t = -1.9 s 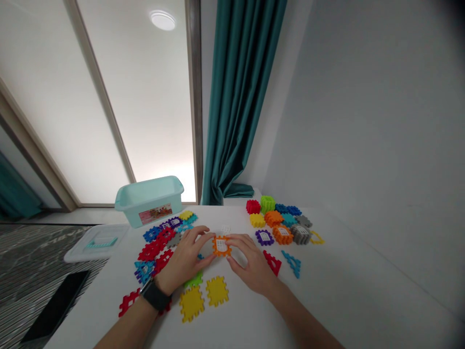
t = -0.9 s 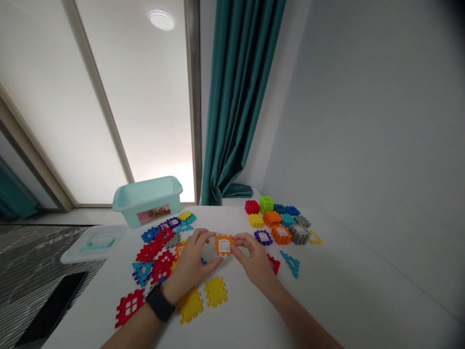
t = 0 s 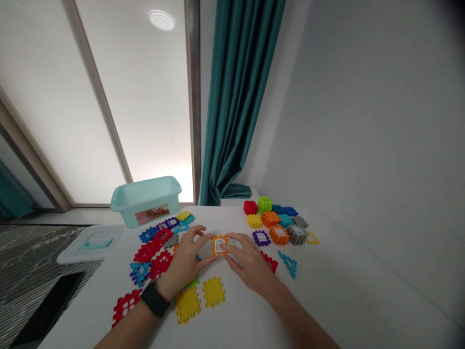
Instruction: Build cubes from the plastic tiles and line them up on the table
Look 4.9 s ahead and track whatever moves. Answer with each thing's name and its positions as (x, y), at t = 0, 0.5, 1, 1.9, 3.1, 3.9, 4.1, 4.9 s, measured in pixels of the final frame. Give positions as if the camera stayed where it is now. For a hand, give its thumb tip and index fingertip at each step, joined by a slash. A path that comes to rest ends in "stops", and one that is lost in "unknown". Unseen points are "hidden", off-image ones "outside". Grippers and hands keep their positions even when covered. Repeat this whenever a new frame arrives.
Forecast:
left hand: (215, 255)/(215, 237) (214, 255)/(215, 237) (214, 253)/(215, 235) (210, 255)/(216, 237) (213, 248)/(210, 259) (213, 256)/(213, 253) (212, 262)/(211, 250) (211, 257)/(214, 238)
right hand: (229, 256)/(219, 248) (230, 255)/(220, 248) (231, 253)/(221, 248) (232, 254)/(222, 249) (228, 245)/(228, 252) (229, 257)/(221, 255) (229, 256)/(220, 253) (228, 258)/(222, 249)

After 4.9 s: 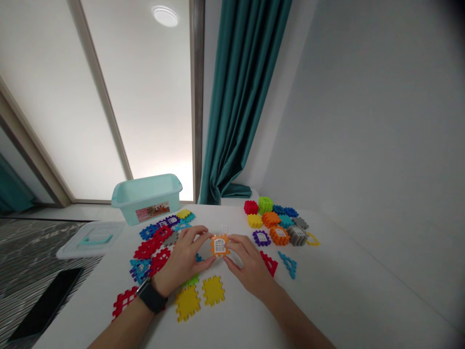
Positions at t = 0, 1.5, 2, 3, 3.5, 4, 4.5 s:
orange tile with white window: (220, 245) (224, 244) (245, 240) (283, 228) stops
left hand: (212, 256)/(214, 237) (219, 256)/(219, 242) (239, 252)/(238, 239) (270, 234)/(271, 231) stops
right hand: (229, 257)/(223, 248) (233, 255)/(227, 246) (252, 249)/(247, 242) (291, 236)/(283, 230) stops

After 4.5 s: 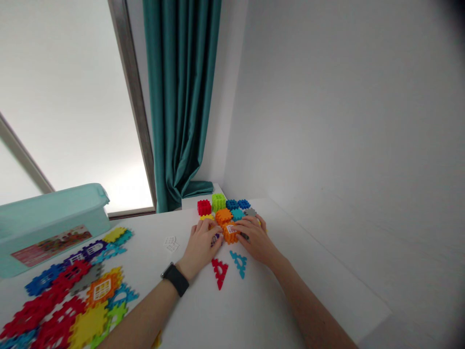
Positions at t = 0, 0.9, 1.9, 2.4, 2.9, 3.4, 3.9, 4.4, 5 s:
orange tile with white window: (230, 229) (228, 230) (223, 235) stops
yellow square tile: (157, 341) (157, 341) (157, 341) (151, 332) (162, 291) (157, 290) (153, 286) (142, 273) (143, 278)
left hand: (220, 237)/(224, 234) (213, 234)/(214, 233) (122, 287)/(131, 280) (119, 310)/(129, 293) (126, 309)/(134, 296) (140, 316)/(145, 293) (135, 316)/(141, 286) (122, 299)/(122, 268) (123, 308)/(125, 275)
right hand: (237, 233)/(231, 231) (232, 239)/(225, 237) (158, 276)/(150, 272) outside/(130, 321) (156, 314)/(149, 292) (158, 313)/(147, 290) (160, 301)/(147, 285) (158, 284)/(143, 275) (151, 291)/(136, 293)

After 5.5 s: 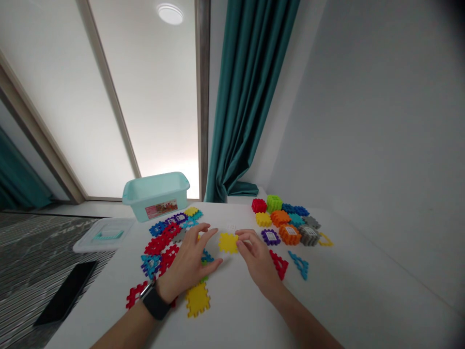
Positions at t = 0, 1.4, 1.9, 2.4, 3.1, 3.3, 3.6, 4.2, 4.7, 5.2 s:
yellow square tile: (228, 242) (222, 245) (221, 250) (222, 247) (218, 253) (219, 256) (220, 255) (222, 250) (220, 247) (224, 256)
left hand: (217, 258)/(218, 232) (217, 257)/(216, 237) (216, 261)/(218, 241) (214, 254)/(216, 240) (207, 250)/(213, 247) (209, 252)/(214, 249) (208, 251)/(214, 248) (212, 262)/(215, 244) (211, 260)/(215, 242) (216, 253)/(214, 260)
right hand: (238, 241)/(238, 246) (232, 258)/(227, 235) (232, 259)/(223, 240) (230, 258)/(224, 239) (230, 263)/(221, 243) (229, 267)/(220, 245) (229, 268)/(221, 246) (229, 264)/(224, 242) (232, 255)/(224, 248) (233, 250)/(233, 254)

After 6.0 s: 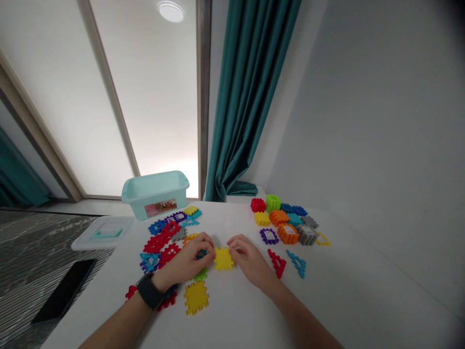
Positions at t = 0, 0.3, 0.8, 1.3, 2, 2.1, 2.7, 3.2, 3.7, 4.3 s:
yellow square tile: (223, 259) (222, 251) (219, 250) (220, 249) (222, 246) (222, 246) (226, 244) (242, 228) (261, 212) (263, 214)
left hand: (216, 253)/(213, 263) (216, 250)/(215, 258) (217, 260)/(213, 253) (216, 260)/(213, 243) (214, 258)/(217, 240) (215, 258)/(217, 240) (217, 255)/(221, 237) (235, 239)/(238, 224) (258, 219)/(256, 210) (260, 221)/(258, 212)
right hand: (230, 248)/(230, 258) (230, 250)/(226, 253) (231, 254)/(224, 254) (228, 260)/(222, 250) (229, 258)/(224, 250) (229, 257)/(224, 250) (232, 255)/(228, 247) (265, 231)/(259, 223) (297, 226)/(291, 218) (295, 229)/(289, 219)

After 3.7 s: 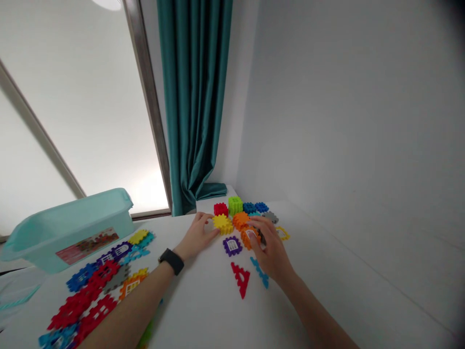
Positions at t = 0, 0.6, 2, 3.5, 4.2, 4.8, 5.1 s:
orange tile with white window: (132, 287) (132, 287) (132, 287) (132, 287) (131, 290) (161, 279) (168, 279)
left hand: (218, 230)/(216, 220) (222, 230)/(220, 220) (222, 231)/(220, 221) (143, 286)/(149, 279) (121, 294)/(131, 295) (147, 311)/(164, 285) (142, 302)/(153, 286)
right hand: (252, 234)/(247, 225) (252, 236)/(245, 227) (251, 237)/(243, 229) (192, 282)/(181, 285) (175, 300)/(155, 306) (177, 293)/(161, 288) (177, 290)/(170, 287)

